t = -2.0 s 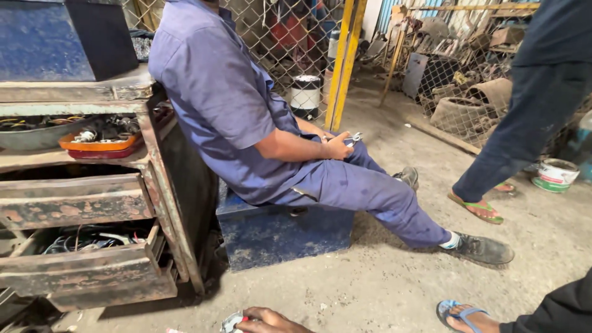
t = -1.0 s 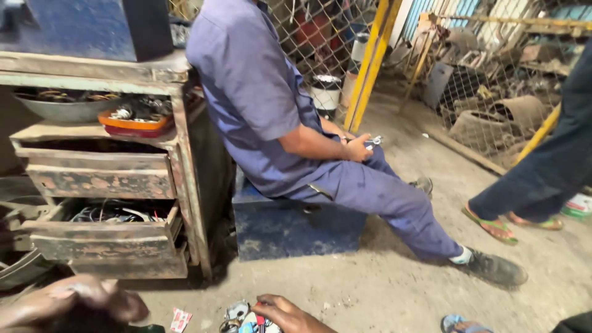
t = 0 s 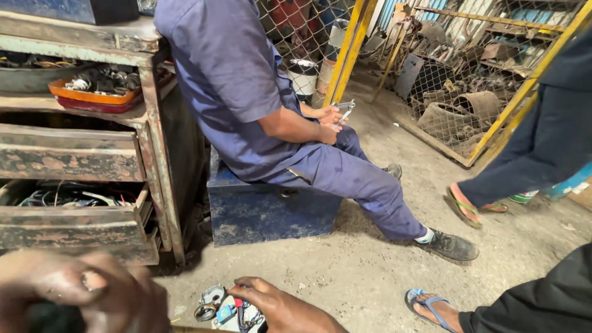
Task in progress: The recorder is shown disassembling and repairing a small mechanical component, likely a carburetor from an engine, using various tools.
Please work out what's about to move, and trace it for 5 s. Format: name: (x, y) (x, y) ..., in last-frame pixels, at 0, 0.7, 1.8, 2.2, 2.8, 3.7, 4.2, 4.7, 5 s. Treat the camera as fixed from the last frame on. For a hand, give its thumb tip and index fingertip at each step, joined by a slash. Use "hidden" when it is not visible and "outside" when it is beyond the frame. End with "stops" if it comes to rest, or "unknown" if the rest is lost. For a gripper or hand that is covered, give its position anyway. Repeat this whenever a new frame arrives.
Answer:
metal motor housing with red cable: (239, 315) hidden (239, 305) (237, 300) (240, 312) (242, 306) (238, 309) (233, 300) (238, 304)
green-handled screwdriver with yellow shaft: hidden hidden outside (83, 318) outside outside outside outside outside
right hand: (257, 332)/(231, 294) (244, 289)/(242, 282) outside/(224, 278) (251, 332)/(231, 270) outside/(231, 280) outside/(232, 275) outside/(234, 275) (243, 330)/(221, 269) outside/(226, 273)

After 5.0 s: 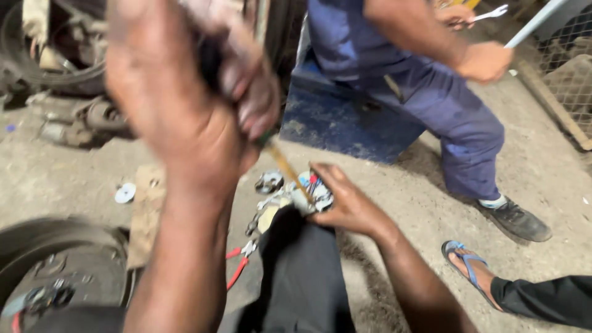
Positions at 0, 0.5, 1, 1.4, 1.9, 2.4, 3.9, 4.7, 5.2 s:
metal motor housing with red cable: (313, 192) (333, 173) (228, 163) (232, 167) (286, 168) (281, 155) (205, 203) (152, 216) (153, 198)
green-handled screwdriver with yellow shaft: (262, 139) (74, 189) (200, 300) (202, 274) (202, 261) (194, 250) (186, 265) stops
left hand: (156, 22)/(218, 75) outside (81, 311)/(108, 298) (132, 329)/(146, 323) (156, 295)/(161, 304) (168, 278)/(155, 291) (151, 217)/(152, 199) (198, 222)/(143, 174) (184, 218)/(122, 178)
right hand: (311, 221)/(311, 161) (335, 198)/(329, 139) (230, 184)/(226, 131) (235, 193)/(228, 150) (286, 192)/(283, 134) (281, 175)/(278, 124) (219, 223)/(181, 169) (165, 255)/(58, 177) outside

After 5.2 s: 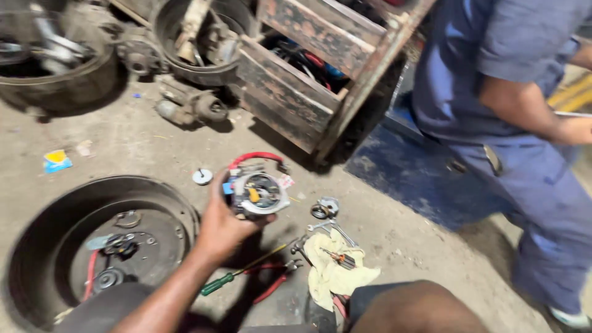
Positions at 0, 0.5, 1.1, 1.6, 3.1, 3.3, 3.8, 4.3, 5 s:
metal motor housing with red cable: (255, 193) (246, 165) (260, 211) (288, 225) (271, 273) (283, 268) (287, 257) (276, 271) (266, 273)
left hand: (276, 220)/(236, 168) (265, 190)/(221, 136) (264, 216)/(220, 170) (286, 231)/(259, 183) (262, 252)/(252, 235) (269, 254)/(248, 228) (268, 253)/(252, 231) (261, 285)/(238, 269) (252, 300)/(214, 271)

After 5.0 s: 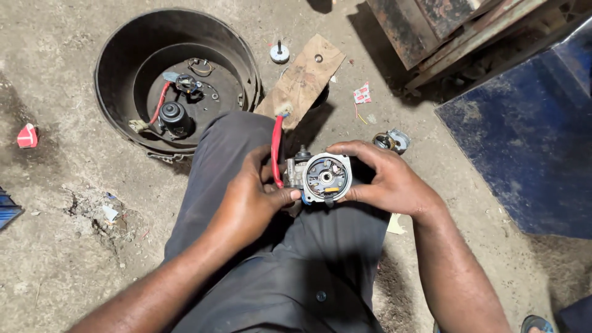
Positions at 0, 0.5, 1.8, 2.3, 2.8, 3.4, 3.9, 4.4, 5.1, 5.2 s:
metal motor housing with red cable: (320, 176) (384, 167) (391, 160) (387, 164) (396, 165) (402, 163) (403, 162) (406, 164) (401, 168) (402, 169)
left hand: (297, 193)/(272, 150) (354, 184)/(326, 117) (364, 172)/(362, 129) (361, 174)/(365, 133) (368, 178)/(366, 135) (374, 178)/(366, 136) (374, 177)/(366, 137) (375, 177)/(371, 135) (370, 169)/(376, 106) (370, 169)/(378, 108)
right hand: (339, 198)/(332, 150) (397, 195)/(416, 143) (407, 191)/(429, 161) (391, 192)/(421, 164) (401, 195)/(432, 168) (384, 190)/(396, 173) (389, 190)/(395, 174) (393, 189)/(444, 159) (388, 193)/(446, 150) (387, 194)/(443, 150)

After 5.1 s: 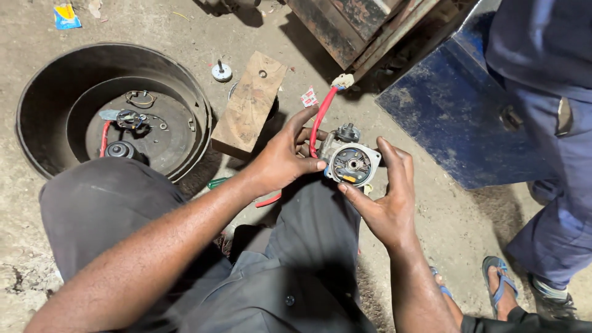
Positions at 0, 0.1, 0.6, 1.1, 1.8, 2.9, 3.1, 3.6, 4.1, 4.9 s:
metal motor housing with red cable: (349, 162) (349, 162) (373, 171) (372, 173) (364, 175) (362, 168) (361, 169) (360, 169) stops
green-handled screwdriver with yellow shaft: (219, 183) (219, 183) (219, 183) (252, 170) (252, 186) (302, 110) (332, 64) (388, 81) (472, 121) hidden
left hand: (322, 167)/(316, 106) (321, 168)/(318, 108) (331, 155)/(330, 120) (225, 179)/(220, 174) (234, 199)/(217, 186) unknown
right hand: (342, 188)/(382, 139) (341, 189)/(380, 139) (356, 195)/(388, 149) (356, 201)/(396, 152) (344, 199)/(380, 152) (348, 194)/(360, 147) (347, 193)/(360, 148) (346, 194)/(357, 150) (346, 194)/(356, 151) (345, 195)/(352, 153)

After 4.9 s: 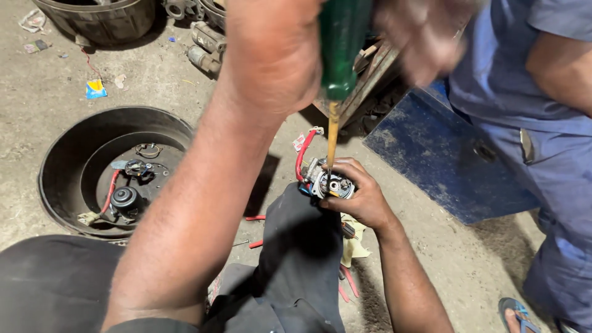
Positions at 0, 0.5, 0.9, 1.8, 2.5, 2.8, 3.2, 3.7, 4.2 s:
metal motor housing with red cable: (331, 183) (328, 182) (329, 180) (331, 181) (316, 184) (326, 183) (326, 179) (326, 181) (329, 177)
green-handled screwdriver with yellow shaft: (335, 97) (343, 114) (334, 90) (341, 107) (353, 113) (355, 109) (349, 105) (322, 84) (300, 86)
left hand: outside/(380, 18) outside/(384, 29) outside (360, 2)/outside outside/(387, 17) outside/(344, 55) (341, 18)/(344, 68) (337, 53)/(310, 30) (331, 112)/(321, 58)
right hand: (324, 207)/(326, 169) (322, 204)/(323, 169) (321, 199)/(323, 165) (324, 206)/(325, 166) (311, 209)/(315, 172) (318, 207)/(320, 169) (318, 203)/(321, 167) stops

